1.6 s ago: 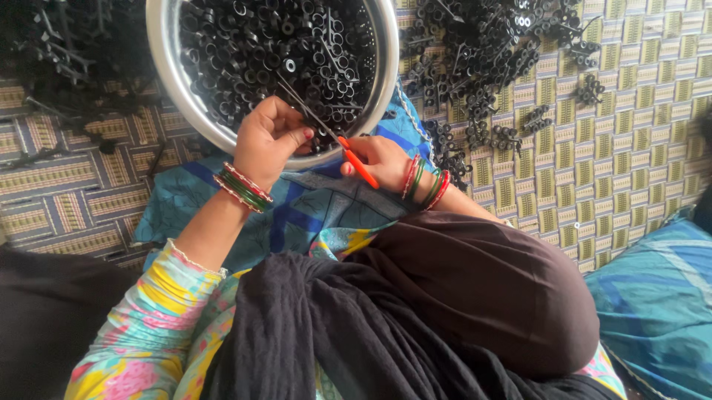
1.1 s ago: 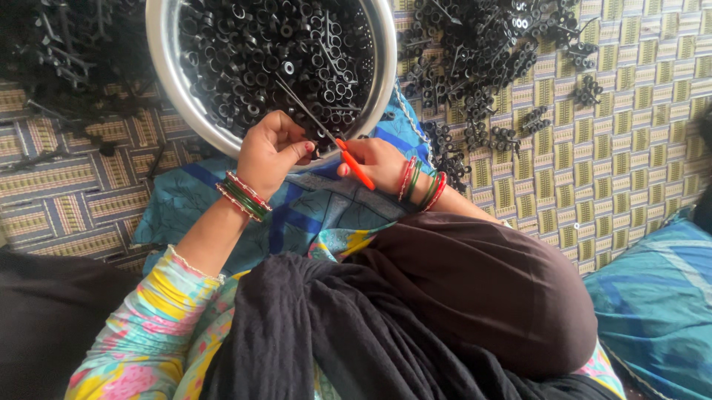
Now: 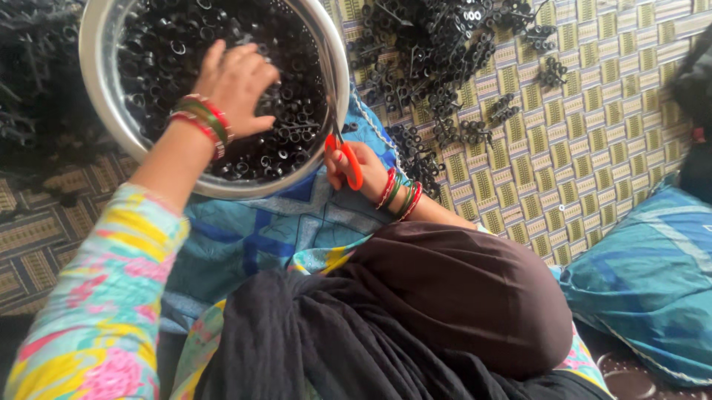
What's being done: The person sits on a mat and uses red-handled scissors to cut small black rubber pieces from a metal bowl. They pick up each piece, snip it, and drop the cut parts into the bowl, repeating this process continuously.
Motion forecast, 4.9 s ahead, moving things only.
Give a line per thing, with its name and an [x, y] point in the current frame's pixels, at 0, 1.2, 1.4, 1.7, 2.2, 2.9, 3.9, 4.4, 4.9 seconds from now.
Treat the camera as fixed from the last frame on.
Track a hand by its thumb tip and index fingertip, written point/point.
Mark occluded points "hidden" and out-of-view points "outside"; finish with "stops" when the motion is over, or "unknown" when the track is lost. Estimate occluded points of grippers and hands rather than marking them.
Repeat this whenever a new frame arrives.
red-handled scissors: [336, 127] [329, 117] [327, 101] [308, 108] [299, 145] [299, 145] [304, 133] [301, 151] [299, 150]
black rubber ring sprig: hidden [251, 108] [285, 150] [286, 157] [235, 120] [257, 133] [233, 108] [253, 133] [261, 139]
left hand: [289, 120]/[289, 68] [264, 123]/[239, 95] [298, 160]/[281, 142] [297, 161]/[292, 133] [253, 114]/[239, 98] [286, 139]/[273, 118] [248, 112]/[244, 105] [267, 125]/[251, 120] [277, 129]/[261, 125]
right hand: [330, 145]/[326, 166] [300, 149]/[295, 149] [294, 126]/[291, 128] [281, 154]/[289, 152] [299, 182]/[321, 160] [298, 180]/[321, 163] [299, 172]/[316, 154] [300, 188]/[317, 169] [302, 189]/[322, 169]

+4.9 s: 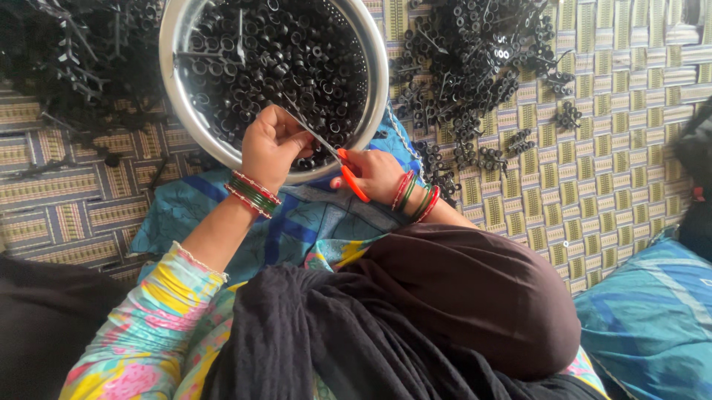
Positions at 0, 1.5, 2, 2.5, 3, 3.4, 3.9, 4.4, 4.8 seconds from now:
black rubber ring sprig: hidden hidden [289, 111] [292, 122] [294, 138] [298, 144] [286, 140] [293, 134] [303, 141]
left hand: [316, 122]/[303, 116] [222, 66]/[227, 45] [305, 110]/[299, 100] [312, 128]/[303, 114] [320, 141]/[310, 122] [321, 149]/[317, 127] [301, 145]/[304, 125] [308, 133]/[300, 123] [312, 139]/[303, 132]
right hand: [327, 184]/[347, 170] [334, 172]/[345, 167] [328, 180]/[354, 160] [328, 181]/[353, 165] [327, 184]/[346, 166] [327, 183]/[343, 164] [330, 175]/[348, 174] [328, 189]/[342, 170] [328, 188]/[345, 177]

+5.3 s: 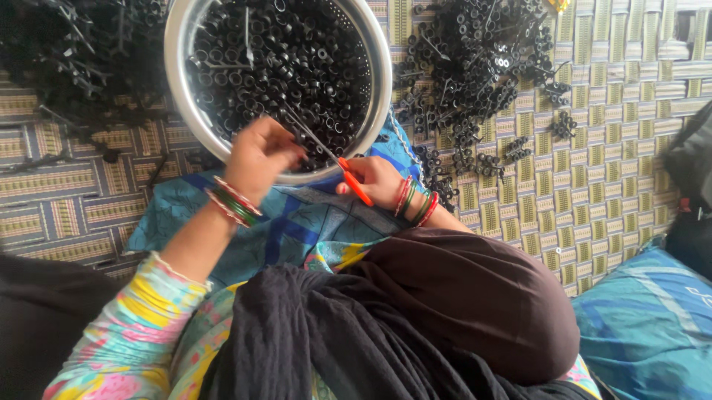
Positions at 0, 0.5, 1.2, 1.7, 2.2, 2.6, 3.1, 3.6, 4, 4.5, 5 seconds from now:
red-handled scissors: [332, 154] [343, 140] [370, 130] [368, 131] [366, 129] [387, 103] [348, 115] [327, 142] [327, 148] [330, 143] [338, 139]
black rubber ring sprig: hidden hidden hidden hidden hidden [338, 150] [298, 130] [287, 114] [289, 120] [297, 135] [288, 132]
left hand: [307, 141]/[297, 131] [222, 79]/[223, 42] [345, 54]/[346, 55] unknown
right hand: [330, 190]/[346, 183] [334, 171]/[340, 177] [363, 154]/[354, 167] [360, 155]/[354, 170] [350, 150]/[351, 163] [349, 129]/[351, 126] [322, 143]/[334, 148] [320, 170]/[335, 149] [326, 169]/[347, 172] [324, 175]/[346, 166] [327, 165]/[346, 169]

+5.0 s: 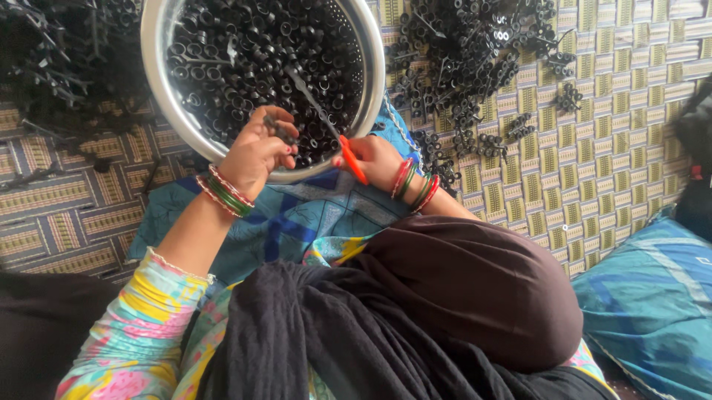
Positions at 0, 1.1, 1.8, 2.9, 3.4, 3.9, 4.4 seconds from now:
red-handled scissors: [334, 131] [324, 146] [336, 134] [341, 124] [325, 146] stops
black rubber ring sprig: [280, 129] [299, 132] hidden hidden hidden hidden hidden
black rubber ring sprig: [202, 61] [202, 61] [202, 61] [306, 135] [272, 117] [278, 128] [287, 138]
left hand: [291, 136]/[296, 111] [313, 140]/[306, 124] [128, 70]/[105, 32] [325, 131]/[324, 126] [295, 121]/[283, 95] [312, 131]/[293, 113] [312, 143]/[303, 123]
right hand: [324, 159]/[344, 161] [325, 183]/[341, 168] [327, 163]/[336, 171] [334, 161]/[330, 161] [330, 179]/[351, 164] stops

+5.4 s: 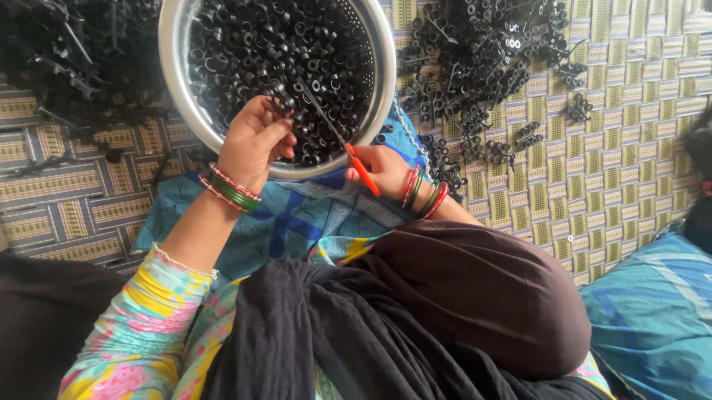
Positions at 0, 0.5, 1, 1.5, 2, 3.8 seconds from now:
red-handled scissors: [339, 137] [330, 151] [330, 150] [333, 149] [355, 130] [382, 123]
black rubber ring sprig: [281, 102] [296, 130] [306, 140] [314, 148] hidden hidden
left hand: [293, 118]/[289, 104] [311, 133]/[302, 124] [320, 146]/[314, 134] [320, 157]/[318, 137] [258, 108]/[220, 39] [329, 79]/[329, 5]
right hand: [337, 174]/[351, 168] [334, 190]/[350, 176] [335, 187]/[344, 174] [332, 183]/[346, 179] [348, 155]/[353, 171] [369, 146]/[367, 164]

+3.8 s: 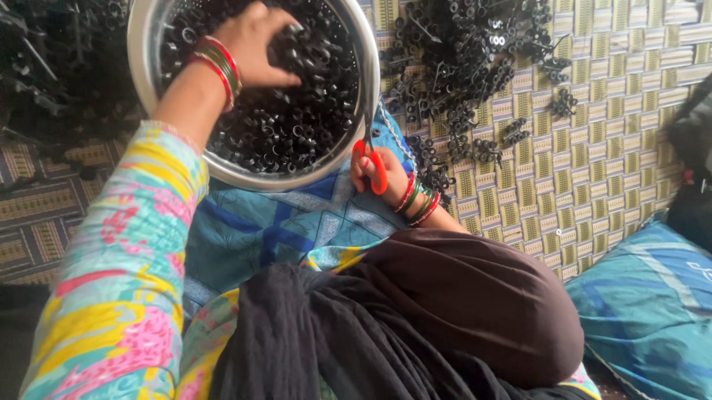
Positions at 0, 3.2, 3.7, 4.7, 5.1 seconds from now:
red-handled scissors: [368, 129] [444, 78] [460, 91] [317, 146] [307, 134]
small cluster of black rubber rings: [428, 163] hidden hidden [432, 170] [443, 139]
left hand: [312, 85]/[308, 8] [279, 53]/[262, 0] [389, 140]/[405, 106] [322, 152]/[331, 169] [307, 143]/[315, 163]
right hand: [356, 153]/[354, 170] [408, 77]/[401, 88] [408, 78]/[405, 79] [432, 182]/[460, 168] [420, 126]/[494, 113]

